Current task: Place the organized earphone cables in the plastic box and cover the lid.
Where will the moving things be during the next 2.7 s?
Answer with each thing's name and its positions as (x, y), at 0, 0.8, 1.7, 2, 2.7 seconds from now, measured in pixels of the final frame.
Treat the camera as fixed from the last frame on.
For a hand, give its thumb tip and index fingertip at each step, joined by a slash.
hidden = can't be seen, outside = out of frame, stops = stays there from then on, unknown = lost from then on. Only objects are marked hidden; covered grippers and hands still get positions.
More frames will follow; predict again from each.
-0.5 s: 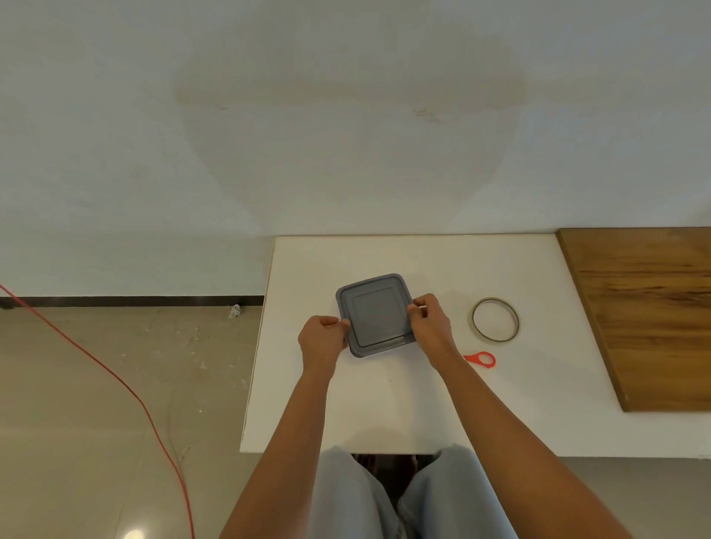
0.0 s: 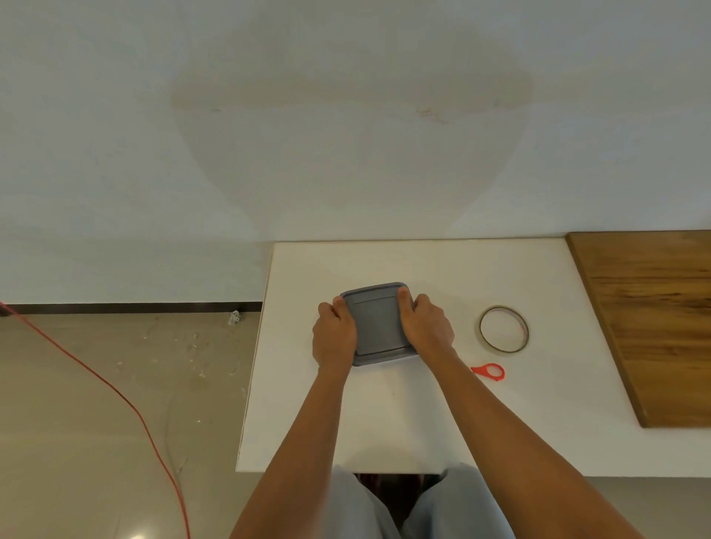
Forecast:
plastic box with gray lid: (378, 322) (403, 288) (434, 264) stops
roll of clear tape: (503, 329) (503, 329) (507, 322) (502, 269) (507, 270)
left hand: (336, 296)/(342, 315) (362, 275)/(363, 284) (418, 338)/(413, 333) (422, 347)/(422, 342) (427, 367)/(423, 359)
right hand: (403, 287)/(410, 313) (441, 269)/(439, 284) (489, 338)/(517, 307) (484, 285)/(519, 266) (479, 393)/(493, 366)

